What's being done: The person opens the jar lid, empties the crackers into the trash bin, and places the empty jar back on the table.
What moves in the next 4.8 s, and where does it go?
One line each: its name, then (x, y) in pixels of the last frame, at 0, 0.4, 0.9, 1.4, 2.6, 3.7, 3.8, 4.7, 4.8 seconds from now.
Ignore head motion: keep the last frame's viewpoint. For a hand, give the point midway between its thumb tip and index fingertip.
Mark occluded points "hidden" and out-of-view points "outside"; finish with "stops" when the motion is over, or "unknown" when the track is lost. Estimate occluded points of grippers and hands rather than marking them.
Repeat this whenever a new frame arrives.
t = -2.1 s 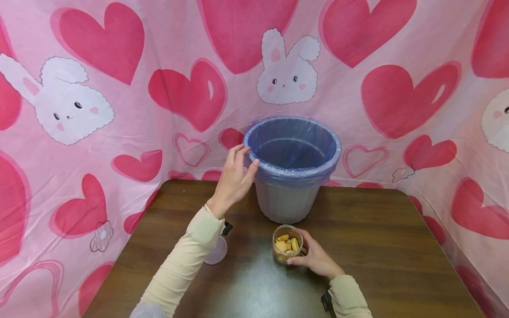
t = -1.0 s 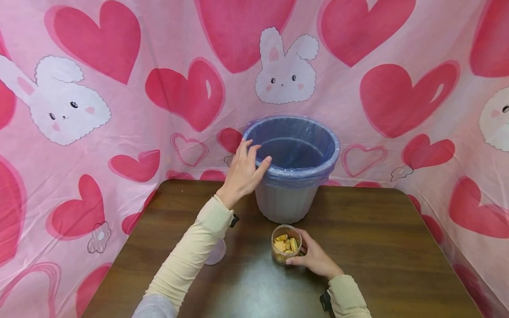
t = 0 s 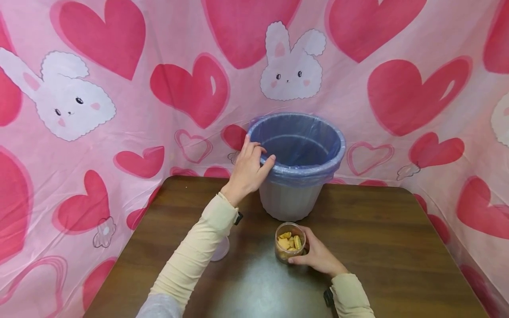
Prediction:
clear plastic jar: (290, 242) (290, 243) (290, 242) (294, 241) (299, 233) (317, 219) (320, 217) (344, 200) (347, 198)
pile of yellow crackers: (290, 243) (290, 244) (290, 243) (293, 242) (299, 235) (316, 222) (319, 220) (344, 203) (346, 202)
right hand: (293, 245) (292, 244) (291, 245) (294, 242) (301, 231) (319, 216) (324, 214) (349, 197) (351, 195)

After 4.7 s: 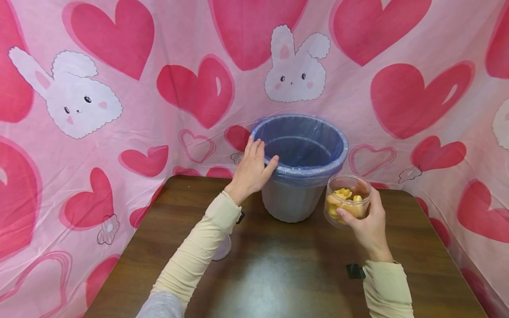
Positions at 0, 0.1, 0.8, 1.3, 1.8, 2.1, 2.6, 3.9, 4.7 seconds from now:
clear plastic jar: (347, 201) (350, 199) (362, 181) (368, 169) (369, 162) (370, 158) (367, 149) (353, 137) (345, 133)
pile of yellow crackers: (346, 204) (348, 202) (362, 185) (369, 172) (370, 166) (372, 162) (371, 153) (360, 143) (353, 138)
right hand: (351, 198) (353, 195) (365, 180) (371, 167) (371, 159) (373, 155) (370, 144) (356, 133) (348, 130)

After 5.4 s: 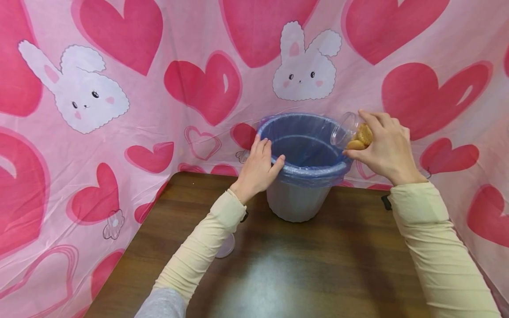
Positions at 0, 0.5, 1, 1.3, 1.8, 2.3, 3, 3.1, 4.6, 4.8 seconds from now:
pile of yellow crackers: (360, 138) (358, 137) (355, 137) (354, 137) (353, 137) (352, 137) (345, 139) stops
right hand: (355, 131) (353, 131) (350, 131) (348, 131) (348, 131) (347, 133) (345, 134) stops

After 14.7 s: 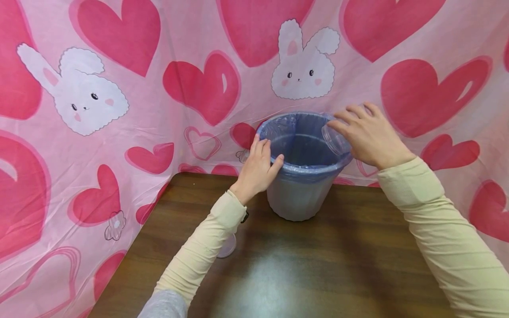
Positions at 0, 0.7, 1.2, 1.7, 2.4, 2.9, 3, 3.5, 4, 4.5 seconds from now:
clear plastic jar: (336, 138) (338, 137) (343, 138) (349, 139) (352, 139) (356, 139) (356, 139) (358, 141) (362, 147) (367, 159)
right hand: (342, 137) (344, 139) (348, 140) (350, 141) (355, 140) (358, 139) (358, 139) (361, 139) (368, 144) (372, 148)

